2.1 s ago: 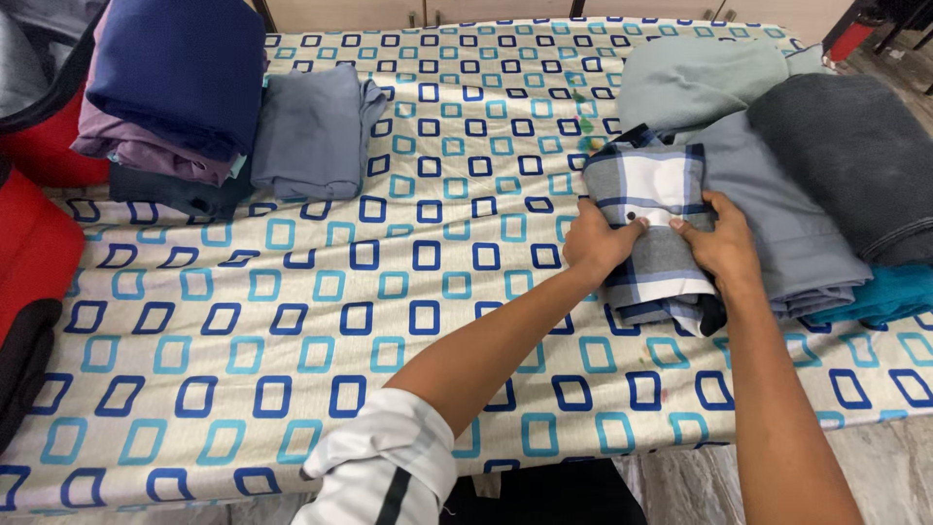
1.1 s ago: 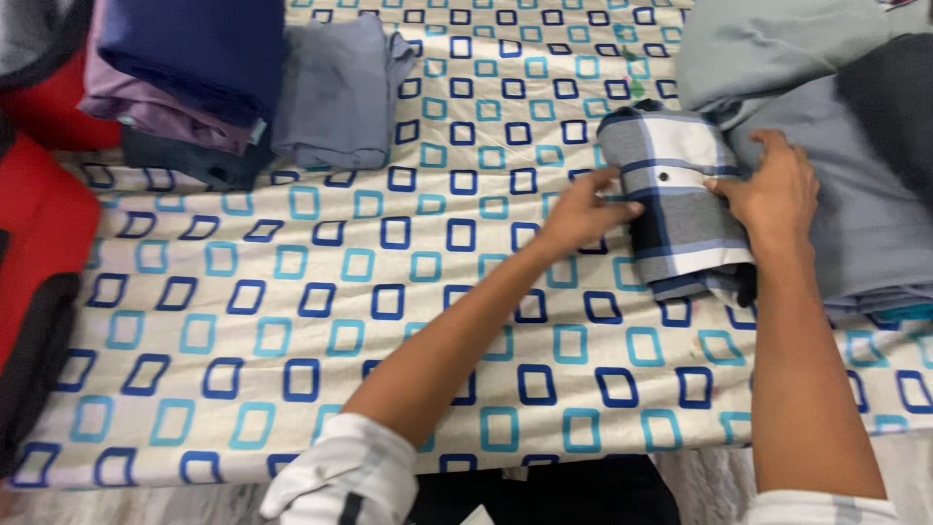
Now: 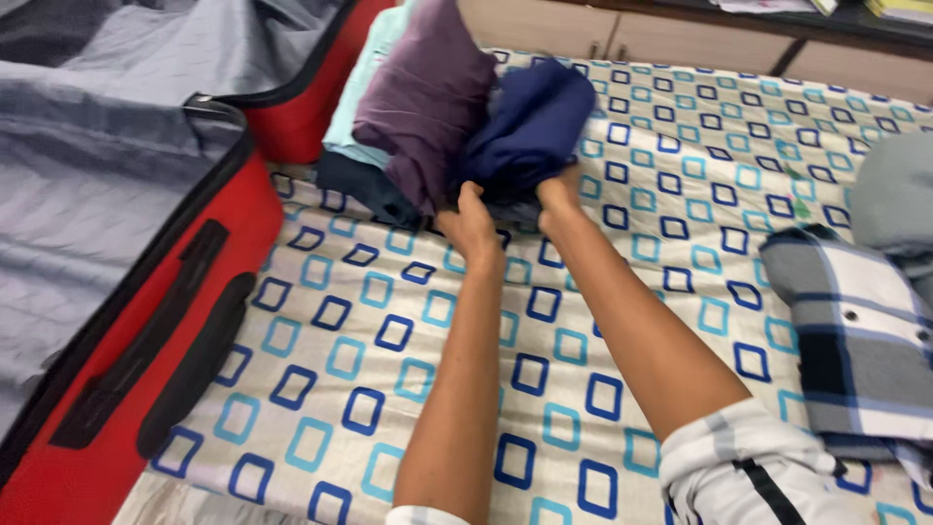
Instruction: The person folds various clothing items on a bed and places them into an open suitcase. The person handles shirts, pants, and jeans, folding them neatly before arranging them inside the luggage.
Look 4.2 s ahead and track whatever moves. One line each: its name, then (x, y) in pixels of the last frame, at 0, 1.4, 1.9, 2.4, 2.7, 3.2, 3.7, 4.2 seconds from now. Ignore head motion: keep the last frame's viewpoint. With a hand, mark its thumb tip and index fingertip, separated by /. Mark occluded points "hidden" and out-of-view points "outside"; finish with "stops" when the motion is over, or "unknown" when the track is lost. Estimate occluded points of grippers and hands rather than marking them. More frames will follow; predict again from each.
navy blue folded garment: (528, 128) outside outside (918, 345) outside stops
purple shirt: (423, 102) (423, 102) (423, 102) (423, 102) (458, 129) (461, 133) (579, 249) (751, 373)
left hand: (475, 188)/(456, 184) (878, 303)/(830, 243) (874, 345)/(798, 293) (638, 243)/(602, 193) (445, 110)/(355, 66) (482, 185)/(462, 153) (553, 249)/(536, 233) (646, 294)/(624, 274)
right hand: (544, 152)/(543, 149) (927, 297)/outside (869, 319)/(901, 292) (857, 303)/(882, 283) (753, 280)/(791, 215) (584, 160)/(549, 183) (573, 211)/(562, 206) (679, 260)/(675, 233)

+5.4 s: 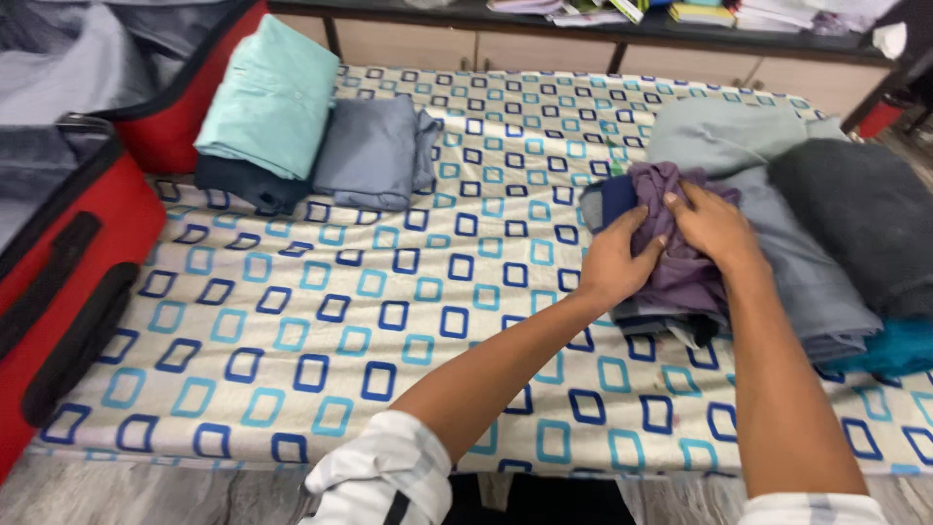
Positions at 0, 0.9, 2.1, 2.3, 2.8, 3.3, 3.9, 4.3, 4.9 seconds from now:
purple shirt: (678, 241) (650, 257) stops
mint green folded pants: (268, 99) (237, 116) (383, 187) (450, 200) (693, 196) (683, 223) (697, 223) stops
left hand: (661, 242)/(644, 210) (253, 157)/(183, 142) (363, 196)/(360, 209) (418, 190)/(417, 205) (655, 187)/(621, 161) (673, 207)/(638, 183) (409, 195)/(375, 178) (360, 215)/(310, 177) (345, 194)/(329, 191)
right hand: (672, 199)/(687, 184) (341, 199)/(343, 191) (420, 176)/(424, 158) (482, 189)/(486, 160) (719, 193)/(755, 153) (677, 211)/(689, 184) (504, 192)/(512, 155) (389, 184)/(412, 174) (382, 192)/(423, 178)

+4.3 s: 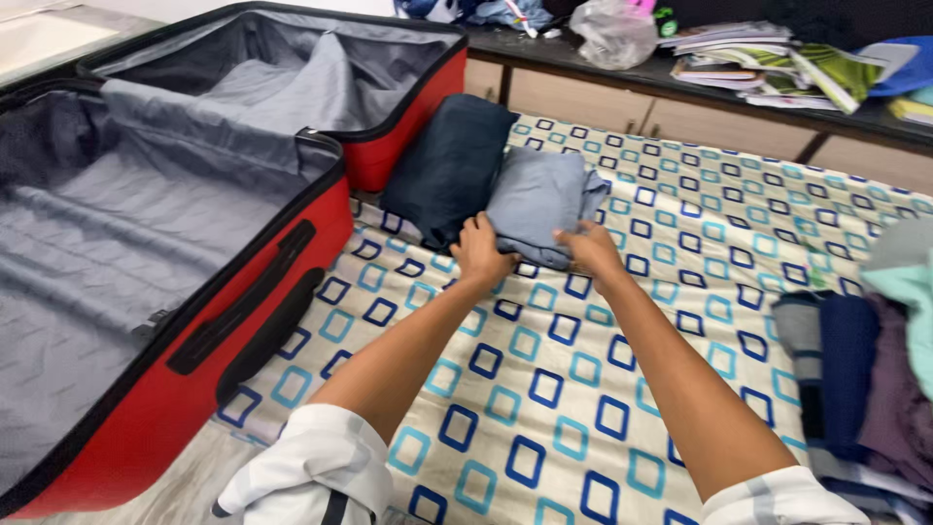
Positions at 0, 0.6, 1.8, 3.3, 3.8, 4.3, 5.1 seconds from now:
light blue-grey folded garment: (542, 204) (546, 209) (749, 333) (788, 346) (912, 202) (840, 254) (789, 255)
dark teal folded pants: (449, 168) (449, 168) (449, 168) (449, 168) (449, 168) (449, 168) (464, 184)
left hand: (519, 259)/(481, 212) (511, 235)/(493, 229) (713, 294)/(691, 263) (764, 297)/(738, 242) (824, 225)/(797, 180) (817, 300)/(788, 265) (464, 185)/(442, 157)
right hand: (557, 236)/(578, 227) (544, 240)/(588, 234) (789, 372)/(802, 320) (804, 302)/(783, 290) (908, 172)/outside (860, 312)/(824, 269) (599, 195)/(606, 178)

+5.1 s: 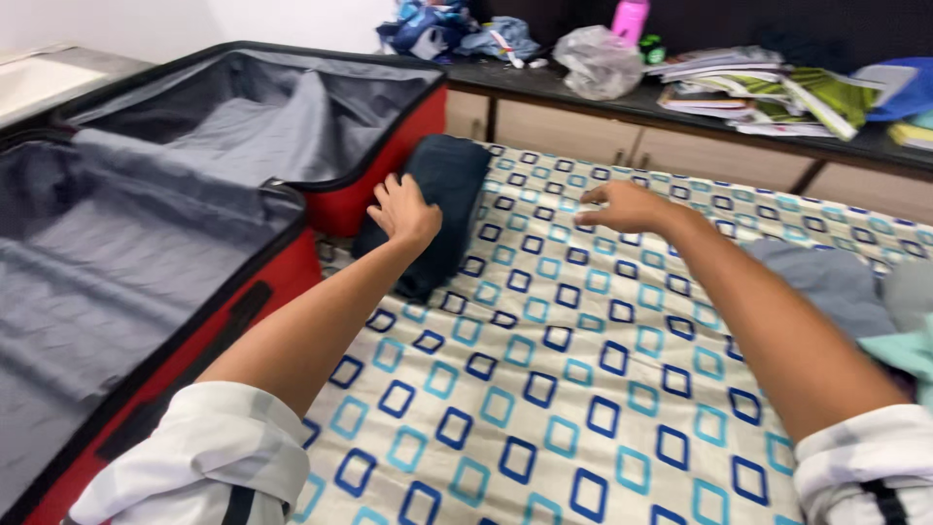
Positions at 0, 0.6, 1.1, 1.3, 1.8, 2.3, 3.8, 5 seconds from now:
dark teal folded pants: (434, 211) (430, 211) (498, 211) (579, 197) (873, 254) (840, 272) (788, 286) (788, 286)
faded grey-blue jeans: hidden hidden (418, 204) (418, 204) (418, 204) (418, 204) (450, 207) (906, 249)
left hand: (435, 212)/(411, 182) (406, 218)/(372, 221) (485, 222)/(463, 199) (560, 224)/(535, 196) (783, 268)/(756, 241) (770, 332)/(769, 301) (445, 211)/(416, 213) (852, 300)/(826, 264)
right hand: (579, 221)/(587, 201) (444, 218)/(451, 226) (521, 214)/(530, 202) (603, 206)/(615, 189) (884, 261)/(926, 214) (848, 313)/(856, 282) (482, 217)/(509, 219) (895, 267)/(911, 220)

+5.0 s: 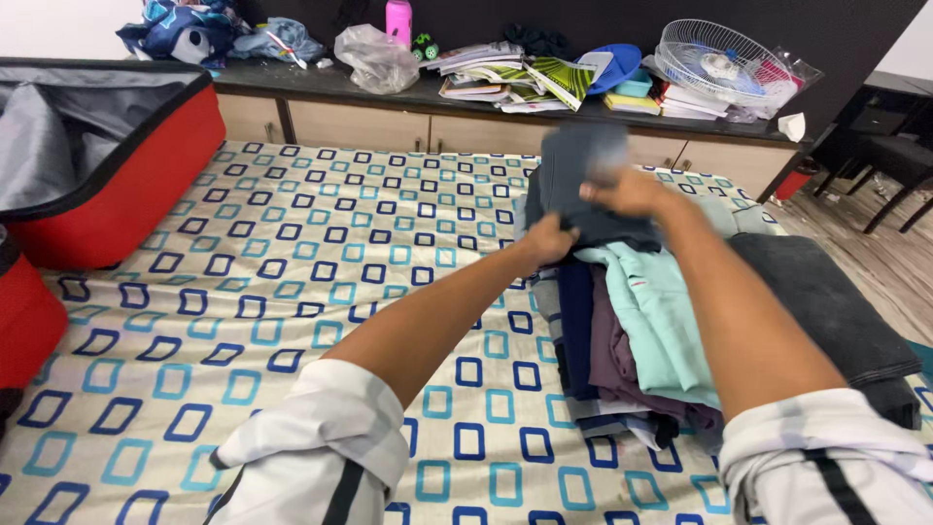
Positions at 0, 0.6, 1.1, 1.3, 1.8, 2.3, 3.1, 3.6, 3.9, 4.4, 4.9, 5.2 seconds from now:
faded grey-blue jeans: (595, 182) (570, 207) hidden hidden hidden hidden (589, 184) stops
red suitcase with grey lining: (66, 190) (66, 190) (66, 190) outside outside outside outside (123, 365) (126, 385) (184, 330) (190, 331) (198, 343)
left hand: (575, 226)/(558, 204) (421, 271)/(396, 220) outside outside outside unknown
right hand: (587, 196)/(592, 161) (582, 228)/(578, 215) (86, 279)/(146, 281) outside outside outside (284, 205)/(291, 215) (412, 241)/(416, 253) (408, 268)/(418, 280) (424, 276)/(434, 248) (443, 268)/(457, 237) (486, 224)/(475, 210)

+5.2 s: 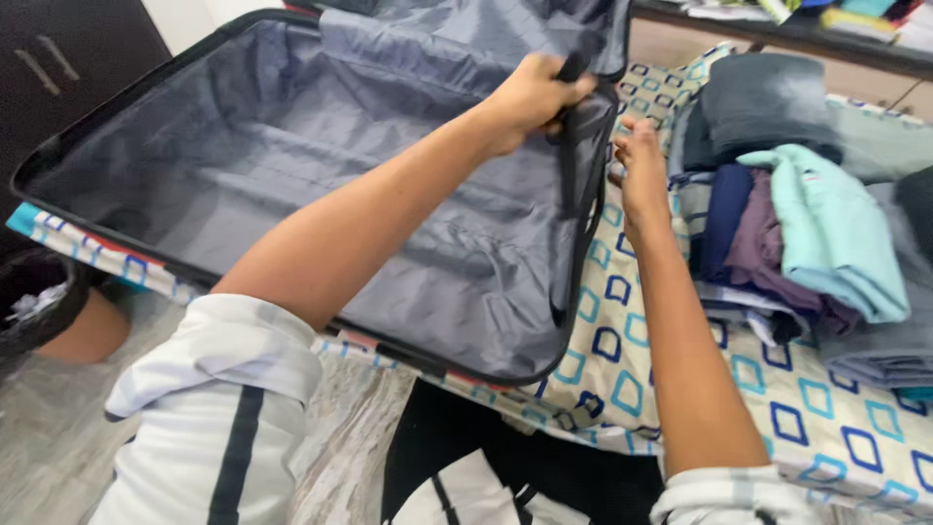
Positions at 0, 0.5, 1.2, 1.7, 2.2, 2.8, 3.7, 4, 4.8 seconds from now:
mint green folded pants: (834, 230) (834, 230) (836, 245) (848, 255) (855, 259) (701, 126) (519, 203) (513, 207) (507, 214)
left hand: (595, 97)/(584, 111) (766, 128)/(725, 160) (840, 215)/(757, 204) (823, 237)/(775, 218) (827, 222)/(801, 202) (667, 111)/(666, 49) (510, 214)/(497, 151) (502, 262)/(502, 178) (318, 166)/(296, 100)
right hand: (639, 129)/(627, 121) (732, 222)/(766, 187) (874, 262)/(900, 260) (862, 279)/(876, 289) (921, 258)/(907, 263) (741, 153)/(827, 71) (544, 213)/(535, 165) (529, 243)/(510, 176) (521, 174)/(547, 139)

